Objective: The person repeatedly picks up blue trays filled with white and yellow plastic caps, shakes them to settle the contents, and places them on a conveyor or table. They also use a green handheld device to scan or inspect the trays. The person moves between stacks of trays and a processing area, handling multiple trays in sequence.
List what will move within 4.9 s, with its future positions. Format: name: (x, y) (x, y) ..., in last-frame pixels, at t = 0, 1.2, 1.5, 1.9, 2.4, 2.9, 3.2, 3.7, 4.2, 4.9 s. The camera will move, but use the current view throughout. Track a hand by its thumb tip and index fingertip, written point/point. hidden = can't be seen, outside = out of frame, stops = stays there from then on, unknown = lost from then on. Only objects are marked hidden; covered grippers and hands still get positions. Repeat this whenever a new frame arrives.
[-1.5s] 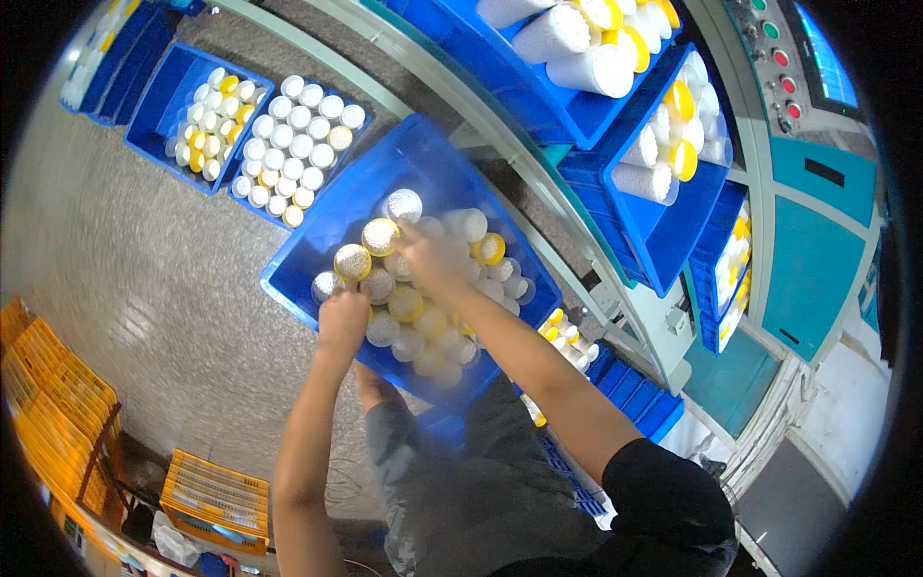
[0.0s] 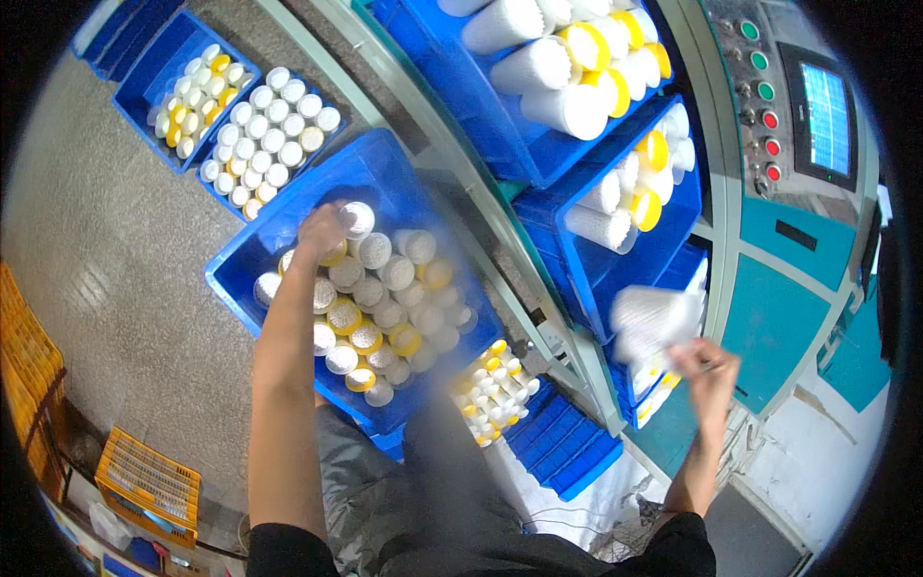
clear filled cup: (652, 323) (605, 227) (605, 227) (605, 227) (605, 227) (605, 227) (605, 227) (605, 227) (605, 227) hidden
three filled cups, white, clear and yellow: (658, 149) (658, 149) (644, 136) (658, 144) (553, 295) (332, 202) (329, 197) (335, 189) (335, 189) hidden
pair of clear filled cups: (600, 209) (600, 209) (614, 169) (639, 185) (429, 424) (250, 352) (249, 297) (261, 259) (259, 244) hidden
left hand: (353, 219)/(341, 204) (535, 227)/(560, 208) (627, 185)/(628, 183) (648, 207)/(648, 205) (420, 487)/(447, 474) (240, 404)/(241, 381) (234, 328)/(244, 308) (250, 281)/(258, 266) (255, 266)/(256, 261) (627, 225)/(625, 220)
right hand: (672, 351)/(675, 350) (650, 221)/(649, 206) (641, 146)/(649, 140) (668, 149)/(678, 149) (583, 334)/(594, 318) (329, 205)/(338, 200) (316, 203)/(331, 195) (293, 294)/(293, 284) (371, 361)/(363, 343) (646, 164)/(656, 165)

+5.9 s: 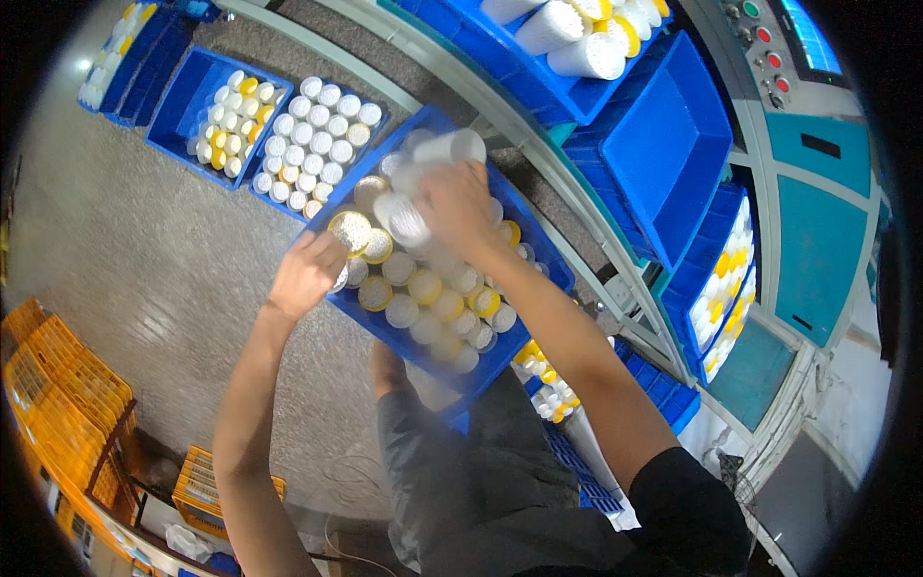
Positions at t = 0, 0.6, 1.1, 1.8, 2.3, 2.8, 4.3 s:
blue plastic tray: (660, 144) (660, 144) (662, 145) (680, 210) outside outside outside
bunch of white filled cups: (425, 180) (403, 165) (407, 162) hidden hidden hidden hidden
left hand: (335, 266)/(344, 251) (327, 251)/(326, 249) (294, 385)/(288, 381) (492, 510)/(488, 504) (471, 527)/(469, 521) (323, 564)/(324, 558) outside
right hand: (417, 202)/(426, 195) (387, 180)/(400, 171) (614, 202)/(629, 193) (635, 262)/(662, 230) (348, 575)/(334, 571) outside outside

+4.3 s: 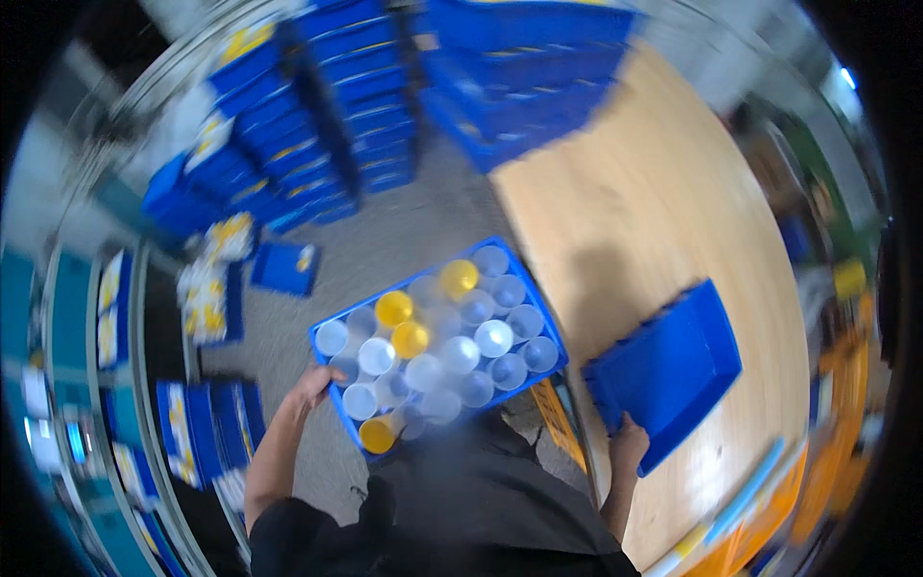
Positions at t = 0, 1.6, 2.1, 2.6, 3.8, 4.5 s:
blue plastic tray: (666, 372) hidden (601, 169) stops
blue tray of empty cups: (433, 346) (284, 293) (284, 324) (291, 318) (316, 313) (317, 314)
green air blow gun: hidden (433, 56) (324, 128) (304, 297) (322, 247) (320, 284)
left hand: (347, 373)/(348, 357) (273, 343)/(279, 355) (276, 369)/(274, 379) (282, 360)/(267, 374) (301, 361)/(285, 376) (299, 355)/(285, 370)
right hand: (622, 430)/(623, 415) (432, 78)/(428, 85) (322, 144)/(324, 146) (311, 304)/(314, 284) (329, 253)/(334, 235) (330, 281)/(332, 262)

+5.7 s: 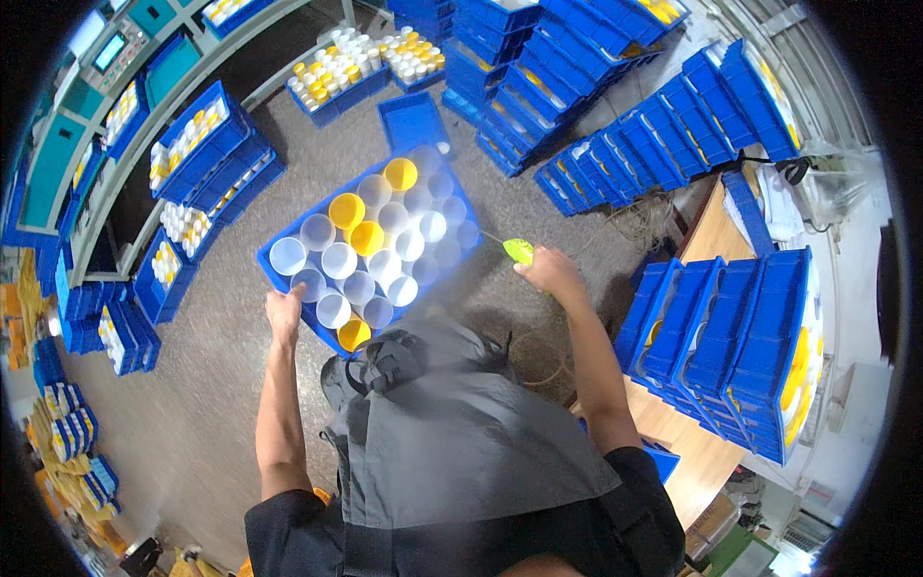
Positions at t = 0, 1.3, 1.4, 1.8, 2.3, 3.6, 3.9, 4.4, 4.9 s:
blue tray of empty cups: (371, 248) (333, 264) (334, 262) (326, 243) (327, 226) (198, 131) (189, 109) (180, 80) (186, 77)
green air blow gun: (518, 251) (398, 288) (377, 286) (399, 214) (441, 183) hidden hidden hidden hidden
left hand: (301, 285)/(297, 294) (281, 304)/(278, 311) (279, 298)/(277, 306) (263, 270)/(259, 284) (252, 252)/(255, 253) (187, 148)/(188, 152) (168, 117)/(175, 124) (165, 78)/(170, 88) (156, 110)/(159, 111)
right hand: (516, 265)/(536, 258) (404, 308)/(423, 284) (388, 304)/(408, 280) (401, 230)/(425, 211) (431, 194)/(460, 186) (407, 141)/(410, 140) (357, 131)/(363, 131) (265, 62)/(270, 62) (178, 67)/(173, 60)

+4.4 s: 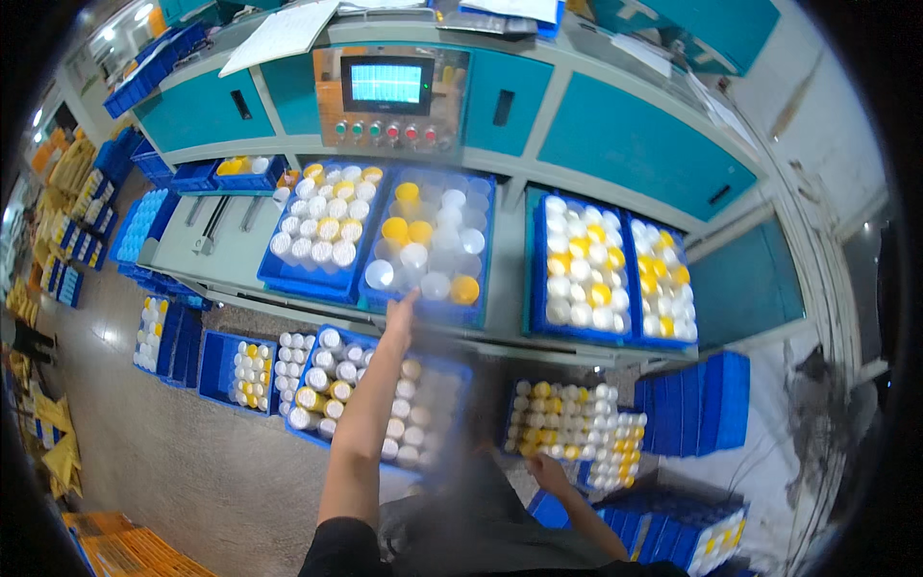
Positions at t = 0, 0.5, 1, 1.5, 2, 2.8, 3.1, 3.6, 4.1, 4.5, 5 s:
blue tray of empty cups: (430, 242) (438, 251) (465, 263) stops
cluster of white filled cups: (298, 231) (298, 231) (298, 231) (300, 234) (254, 263) (334, 407) stops
cluster of white and yellow filled cups: (340, 235) (340, 235) (340, 235) (347, 233) (319, 258) (386, 428) (384, 428) (383, 429) (387, 431) (378, 409) (378, 409)
left hand: (414, 288)/(407, 294) (363, 342)/(365, 338) (296, 233)/(310, 213) (308, 243)/(320, 218) (266, 278)/(270, 246) (338, 417)/(348, 402) (335, 426)/(349, 404) (329, 430)/(344, 403) (331, 428)/(338, 398) (312, 340)/(313, 331) (318, 185)/(323, 183)
right hand: (528, 464)/(532, 458) (443, 296)/(448, 265) (332, 246)/(334, 214) (335, 234)/(343, 221) (318, 281)/(308, 242) (376, 446)/(382, 416) (382, 444)/(383, 414) (386, 439)/(379, 414) (388, 435)/(384, 419) (363, 387)/(360, 371) (350, 190)/(355, 187)

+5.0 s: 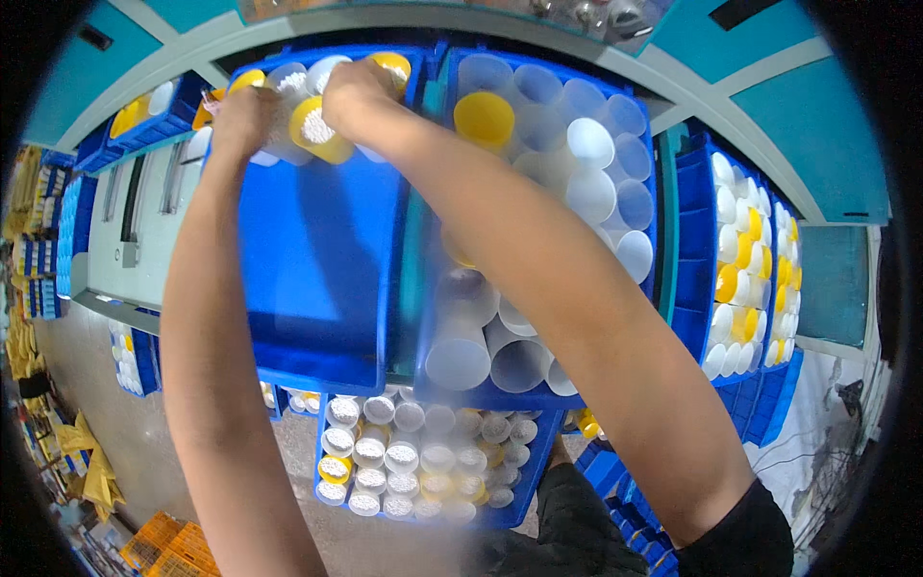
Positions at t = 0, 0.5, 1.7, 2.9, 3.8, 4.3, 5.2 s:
blue plastic tray: (317, 231) (317, 231) (317, 231) (359, 164) outside outside outside
four filled cups, one yellow: (268, 113) (240, 191) (390, 401) (372, 458) hidden hidden hidden
four filled cups, two yellow: (353, 104) (329, 151) (471, 408) (363, 401) hidden hidden hidden
left hand: (264, 106)/(275, 99) (228, 195)/(235, 175) (389, 423)/(394, 398) (361, 543)/(353, 535) outside outside outside
right hand: (333, 106)/(343, 95) (323, 148)/(318, 135) (466, 422)/(461, 406) (356, 325)/(360, 284) outside outside outside

